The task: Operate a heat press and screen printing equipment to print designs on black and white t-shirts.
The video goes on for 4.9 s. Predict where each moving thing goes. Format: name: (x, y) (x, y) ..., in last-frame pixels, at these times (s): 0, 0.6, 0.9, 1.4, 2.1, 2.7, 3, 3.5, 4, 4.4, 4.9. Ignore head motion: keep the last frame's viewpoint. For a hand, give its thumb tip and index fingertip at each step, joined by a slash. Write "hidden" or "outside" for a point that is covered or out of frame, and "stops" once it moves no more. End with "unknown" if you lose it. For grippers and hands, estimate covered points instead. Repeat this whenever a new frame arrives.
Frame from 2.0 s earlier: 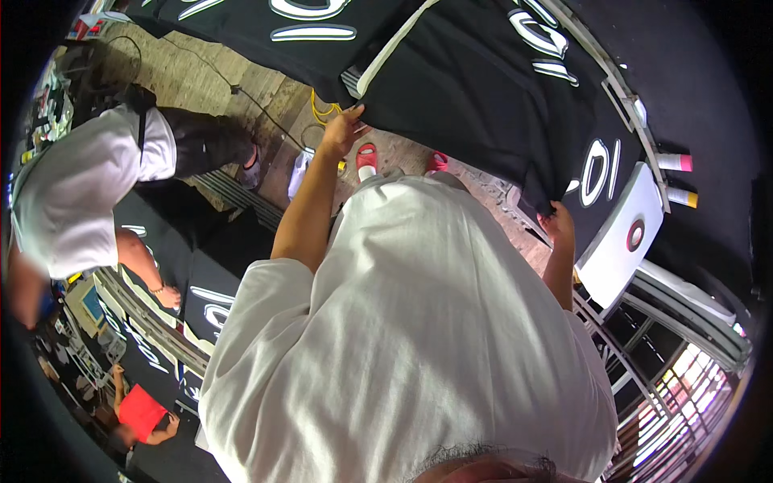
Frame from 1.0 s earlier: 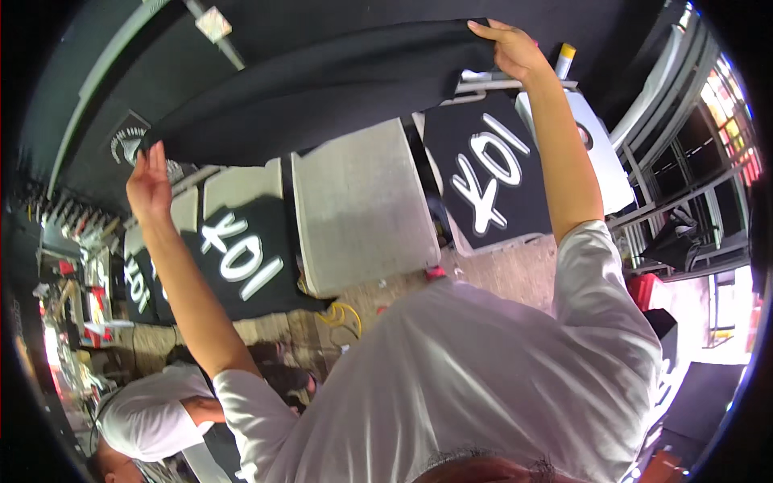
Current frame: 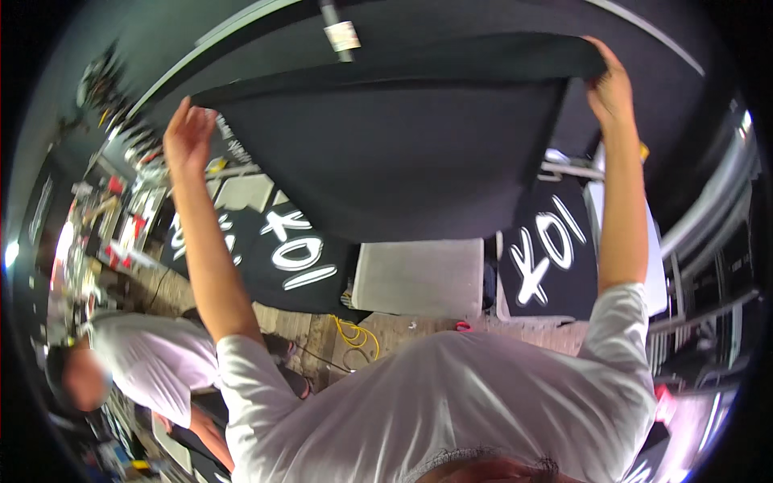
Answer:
black KOI t-shirt: (399, 145) (405, 151) (403, 144) (405, 164) (398, 162) (364, 291) (362, 298) (422, 265) stops
black KOI t-shirt: (546, 251) (546, 251) (546, 251) (546, 251) (546, 251) (546, 251) (546, 251) (546, 251) (546, 251) (554, 249) (573, 235)
left hand: (186, 105)/(195, 97) (205, 115)/(207, 99) (201, 126)/(195, 113) (205, 157)/(197, 145) (167, 101)/(161, 89) (226, 323)/(216, 313) (228, 338)/(220, 327) (334, 337)/(331, 327) (503, 317)/(499, 307) (532, 293)/(526, 283) (555, 315)/(551, 300)
right hand: (591, 46)/(581, 32) (568, 40)/(564, 37) (584, 45)/(573, 40) (581, 68)/(572, 62) (652, 45)/(640, 38) (587, 349)/(583, 341) (564, 378)/(560, 375) (527, 346)/(524, 341) (587, 317)/(573, 319) (603, 301)/(601, 301) (611, 229)/(603, 212)

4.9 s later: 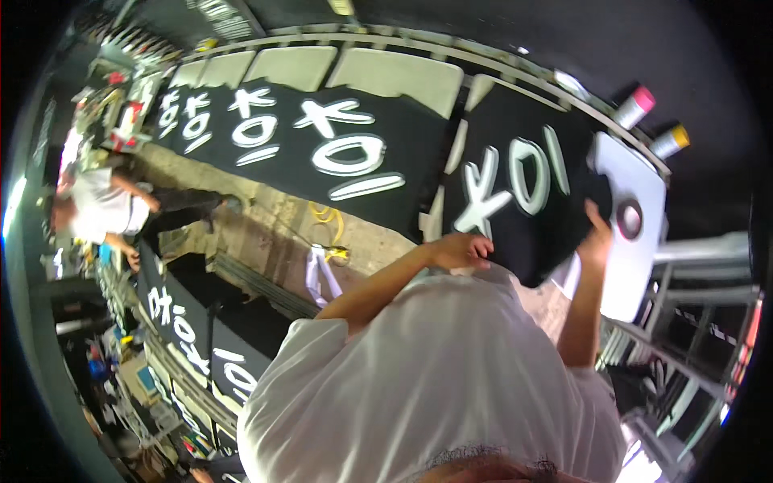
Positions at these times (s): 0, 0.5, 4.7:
black KOI t-shirt: (522, 181) (513, 185) (659, 231)
left hand: (480, 263)/(486, 243) (453, 225)/(453, 227) (212, 284)/(226, 266)
right hand: (585, 197)/(583, 170) (529, 227)/(519, 216) unknown

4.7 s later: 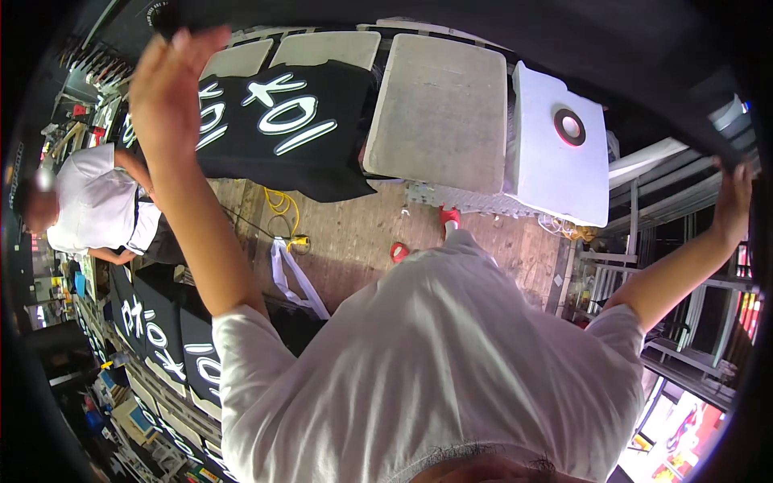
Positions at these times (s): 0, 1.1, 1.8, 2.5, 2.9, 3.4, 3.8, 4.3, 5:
black KOI t-shirt: (543, 36) (430, 175) (429, 167) (441, 177) (366, 196) (278, 189) (277, 178) (299, 127) (301, 132)
left hand: (169, 50)/(181, 45) (305, 202)/(304, 199) (351, 121)/(342, 118) (350, 185)/(348, 182) (258, 234)/(259, 223) (188, 186)/(189, 181) (209, 166)/(212, 168) (247, 78)/(247, 78) (251, 83)/(252, 80)

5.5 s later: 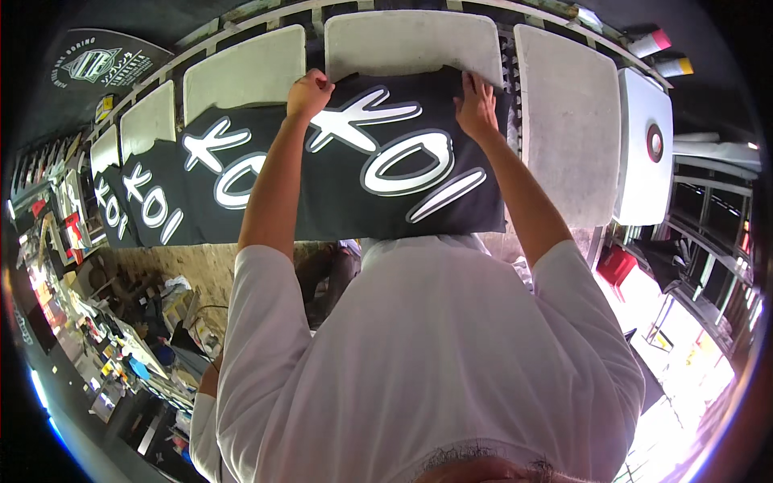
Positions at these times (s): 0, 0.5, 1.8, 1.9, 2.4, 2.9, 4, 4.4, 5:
black KOI t-shirt: (405, 159) (402, 161) (286, 306) (269, 305) (243, 284) (239, 179) (246, 176) (235, 182) (194, 279)
left hand: (332, 83)/(324, 78) (338, 116)/(327, 97) (235, 336)/(234, 321) (214, 324)/(211, 310) (182, 296)/(185, 282) (181, 133)/(179, 128) (200, 130)/(189, 119) (187, 151)/(189, 136) (168, 284)/(168, 279)
right hand: (458, 95)/(463, 73) (462, 83)/(465, 66) (363, 282)/(363, 265) (352, 277)/(354, 262) (320, 270)/(330, 256) (316, 129)/(324, 116) (306, 107)/(305, 92) (299, 107)/(299, 97) (248, 276)/(255, 260)

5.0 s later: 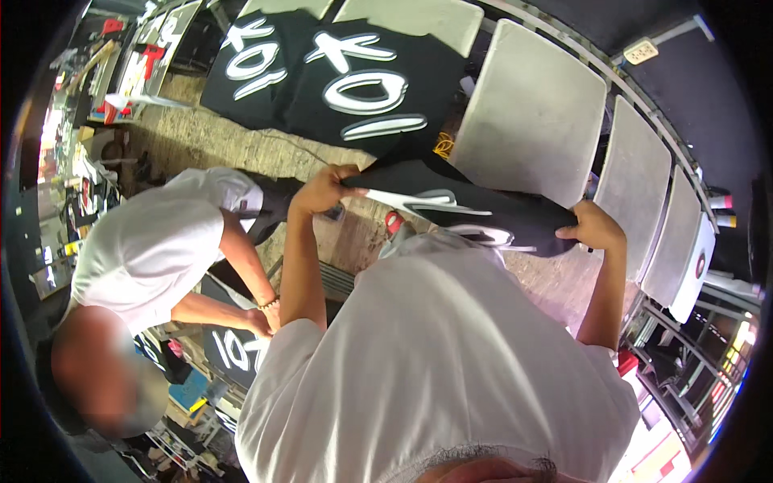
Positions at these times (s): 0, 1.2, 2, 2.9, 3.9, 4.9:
black KOI t-shirt: (453, 205) (362, 95) (375, 107) (270, 138) (241, 165) (265, 68)
left hand: (366, 189)/(361, 183) (282, 36)/(283, 33) (327, 49)/(322, 41) (202, 139)/(217, 131) (182, 151)/(186, 146) (220, 25)/(221, 24)
right hand: (565, 236)/(573, 226) (475, 72)/(484, 72) (463, 83)/(475, 77) (286, 131)/(291, 117) (220, 191)/(227, 181) (339, 18)/(351, 20)

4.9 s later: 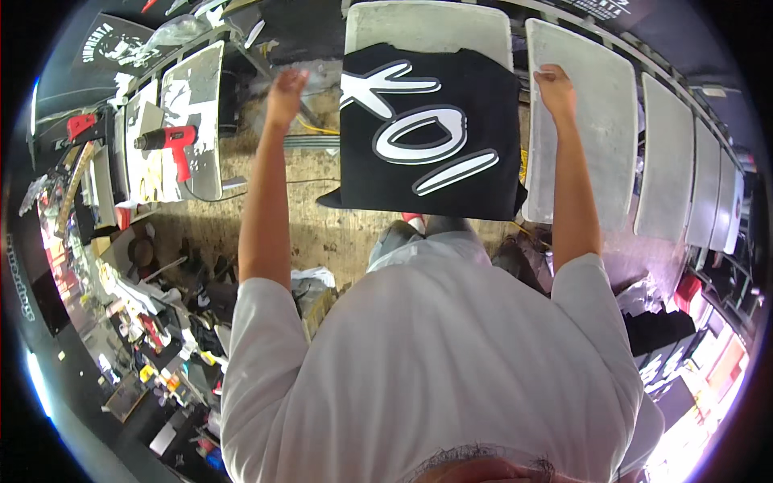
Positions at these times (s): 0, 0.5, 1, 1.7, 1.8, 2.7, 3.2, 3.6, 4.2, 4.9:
white BAD t-shirt: hidden hidden (164, 181) (164, 181) (164, 181) (140, 207) (123, 250) (112, 253) (101, 240) (56, 240)
left hand: (306, 72)/(298, 70) (345, 302)/(361, 305) (328, 324)/(343, 320) (281, 337)/(288, 329) (271, 334)/(278, 326) (130, 254)/(128, 244) (125, 263)/(123, 255) (109, 267)/(111, 262) (98, 256)/(98, 252) (48, 243)/(44, 240)
right hand: (534, 72)/(539, 72) (453, 98)/(455, 98) (277, 179)/(278, 176) (172, 225)/(173, 217) (164, 203)/(162, 188) (138, 236)/(142, 228) (103, 265)/(104, 260) (97, 256)/(98, 253) (88, 244)/(89, 237) (42, 239)/(40, 239)

